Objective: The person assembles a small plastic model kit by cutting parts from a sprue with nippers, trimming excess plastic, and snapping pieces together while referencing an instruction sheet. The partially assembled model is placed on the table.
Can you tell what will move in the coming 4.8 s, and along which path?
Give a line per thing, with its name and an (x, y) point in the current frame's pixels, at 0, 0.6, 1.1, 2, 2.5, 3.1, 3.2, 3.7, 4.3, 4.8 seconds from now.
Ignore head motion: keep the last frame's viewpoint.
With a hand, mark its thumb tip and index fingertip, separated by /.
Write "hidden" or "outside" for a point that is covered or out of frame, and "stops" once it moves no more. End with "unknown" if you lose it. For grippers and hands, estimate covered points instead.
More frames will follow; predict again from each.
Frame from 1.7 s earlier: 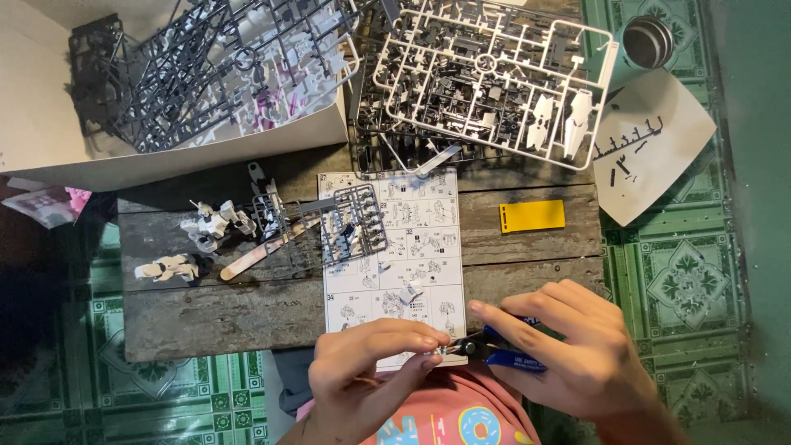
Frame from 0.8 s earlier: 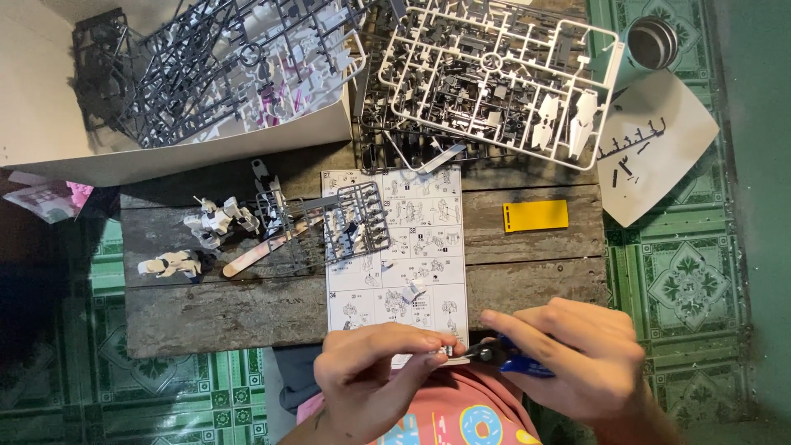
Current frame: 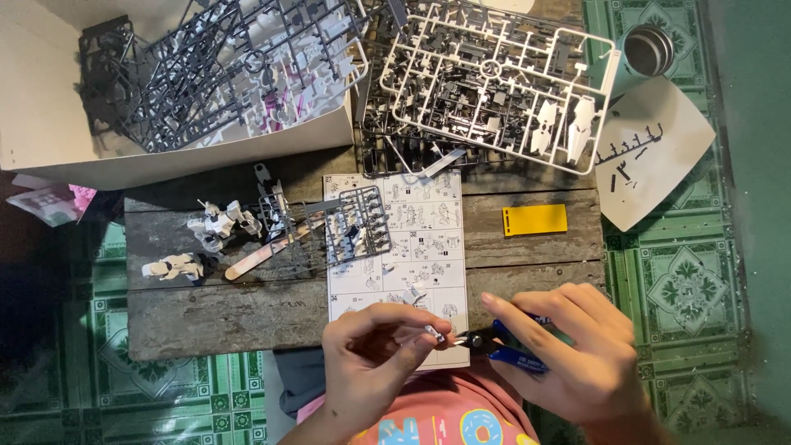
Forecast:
blue-handled nippers: (494, 342) (493, 342) (492, 347) (482, 358) (483, 361) (482, 359) (482, 359) (486, 265) (462, 220) (466, 225)
small white connector piece: (434, 334) (435, 338) (431, 344) (428, 361) (427, 362) (431, 363) (429, 361) (373, 306) hidden hidden
left hand: (431, 335)/(436, 322) (432, 350)/(434, 325) (433, 356)/(425, 334) (433, 360)/(416, 359) (428, 357)/(419, 358) (428, 354)/(419, 358) (424, 349)/(418, 356) (374, 313)/(364, 309) (376, 308)/(377, 299) (381, 301)/(381, 290)
right hand: (484, 343)/(489, 299) (485, 336)/(486, 299) (481, 349)/(484, 302) (473, 371)/(473, 318) (472, 376)/(474, 320) (470, 369)/(472, 320) (469, 354)/(472, 320) (482, 272)/(485, 233) (441, 259)/(447, 231) (429, 304)/(419, 296)

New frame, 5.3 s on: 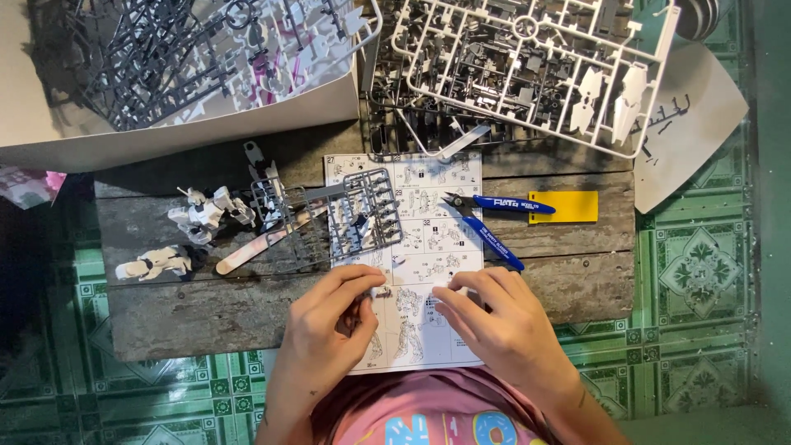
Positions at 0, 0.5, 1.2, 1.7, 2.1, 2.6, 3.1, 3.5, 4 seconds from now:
white armor plate: hidden hidden (448, 322) (439, 332) (437, 333) (440, 338) (439, 336) (437, 335) (443, 351)
left hand: (367, 301)/(384, 280) (390, 301)/(389, 284) (418, 326)/(422, 331) (428, 341)/(428, 342) (428, 341)/(426, 342) (432, 351)/(432, 347) (421, 350)/(431, 346) (427, 353)/(434, 344) (428, 357)/(436, 344)
right hand: (440, 304)/(439, 294) (455, 310)/(441, 294) (448, 340)/(456, 318) (440, 356)/(450, 330) (438, 355)/(446, 332) (437, 357)/(451, 338) (437, 358)/(449, 336) (437, 355)/(445, 335) (438, 363)/(441, 331)

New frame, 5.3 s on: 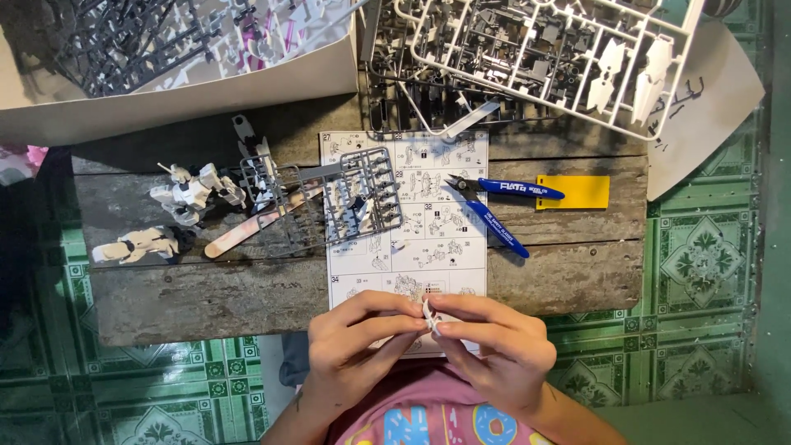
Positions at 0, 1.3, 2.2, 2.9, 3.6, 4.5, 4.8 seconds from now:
small white connector piece: (428, 319) hidden hidden (374, 304) (375, 299) (407, 309) (418, 321)
white armor plate: (429, 314) (430, 335) (421, 338) (386, 297) (385, 289) (408, 299) (420, 312)
small white armor piece: (399, 246) (399, 246) (399, 246) (399, 246) hidden (466, 308) (454, 325)
left hand: (414, 329)/(421, 324) (427, 349)/(426, 334) (414, 345)/(421, 327) (381, 307)/(380, 300) (380, 302)/(377, 291) (402, 310)/(394, 312) (416, 325)/(405, 323)
right hand: (438, 336)/(439, 330) (432, 348)/(432, 342) (431, 347)/(430, 336) (448, 264)/(440, 247) (439, 277)/(439, 270) (464, 317)/(476, 308) (452, 338)/(466, 330)

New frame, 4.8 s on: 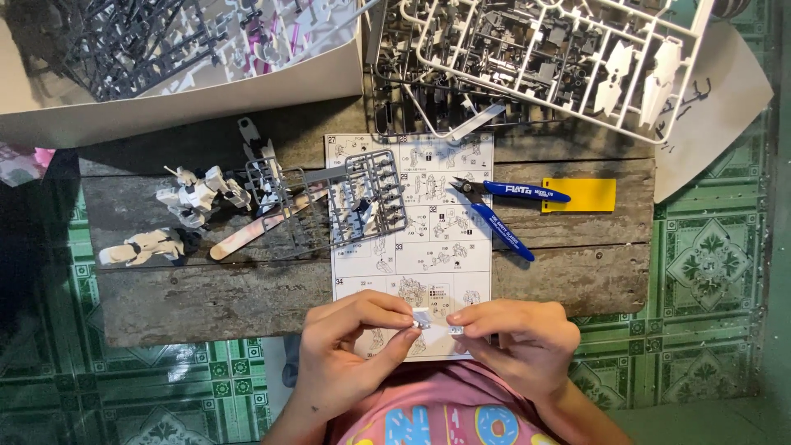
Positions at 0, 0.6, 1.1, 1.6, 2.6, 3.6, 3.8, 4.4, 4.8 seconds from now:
white armor plate: (421, 316) (426, 320) (423, 312) (426, 310) (433, 331) (499, 306) (529, 286) (513, 292) (514, 310)
small white armor piece: (456, 329) (442, 332) (434, 323) (430, 327) hidden hidden hidden hidden hidden
small gray sprue: (331, 201) (331, 201) (331, 201) (331, 201) (331, 201) (331, 201) (334, 199) (379, 229) (373, 234)
white and dark model subassembly: (361, 213) (361, 213) (361, 213) (361, 213) (361, 213) (361, 213) (368, 219) (391, 241) (437, 293)
left hand: (418, 330)/(407, 327) (424, 335)/(410, 328) (421, 328)/(410, 325) (422, 325)/(412, 324) (417, 338)/(421, 334) (392, 279)/(393, 267) (370, 238)/(367, 207) (395, 255)/(393, 225) (432, 309)/(442, 271)
right hand: (454, 342)/(468, 334) (444, 340)/(456, 329) (439, 329)/(448, 316) (438, 326)/(439, 319) (436, 338)/(444, 314) (496, 308)/(497, 301) (522, 299)/(537, 277) (501, 312)/(514, 278) (506, 321)/(519, 303)

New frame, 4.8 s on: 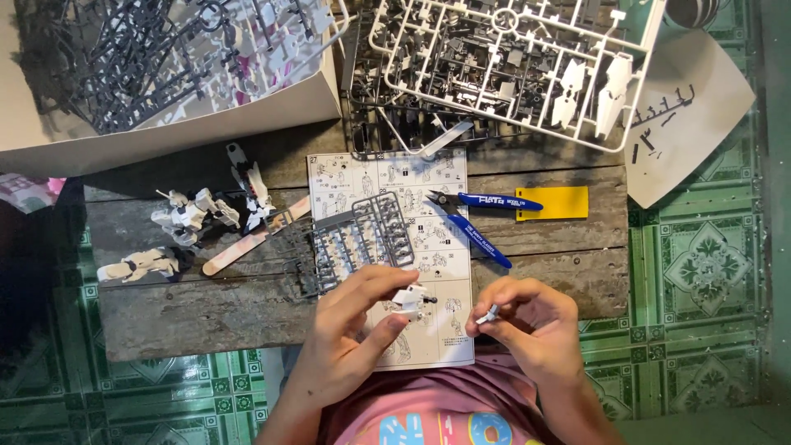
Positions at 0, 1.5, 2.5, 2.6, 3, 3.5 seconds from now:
white armor plate: (489, 314) (461, 332) (458, 346) (455, 343) (444, 340) (440, 330)
white and dark model subassembly: (412, 299) (403, 318) (409, 336) (410, 338) (419, 333) (422, 331)
left hand: (403, 314)/(415, 278) (410, 344)/(400, 304) (410, 357)/(413, 318) (411, 356)/(412, 317) (414, 350)/(419, 306) (414, 348)/(419, 308)
right hand: (482, 325)/(493, 308) (464, 344)/(475, 321) (466, 350)/(469, 336) (464, 350)/(467, 335) (450, 347)/(456, 335) (445, 337)/(448, 330)

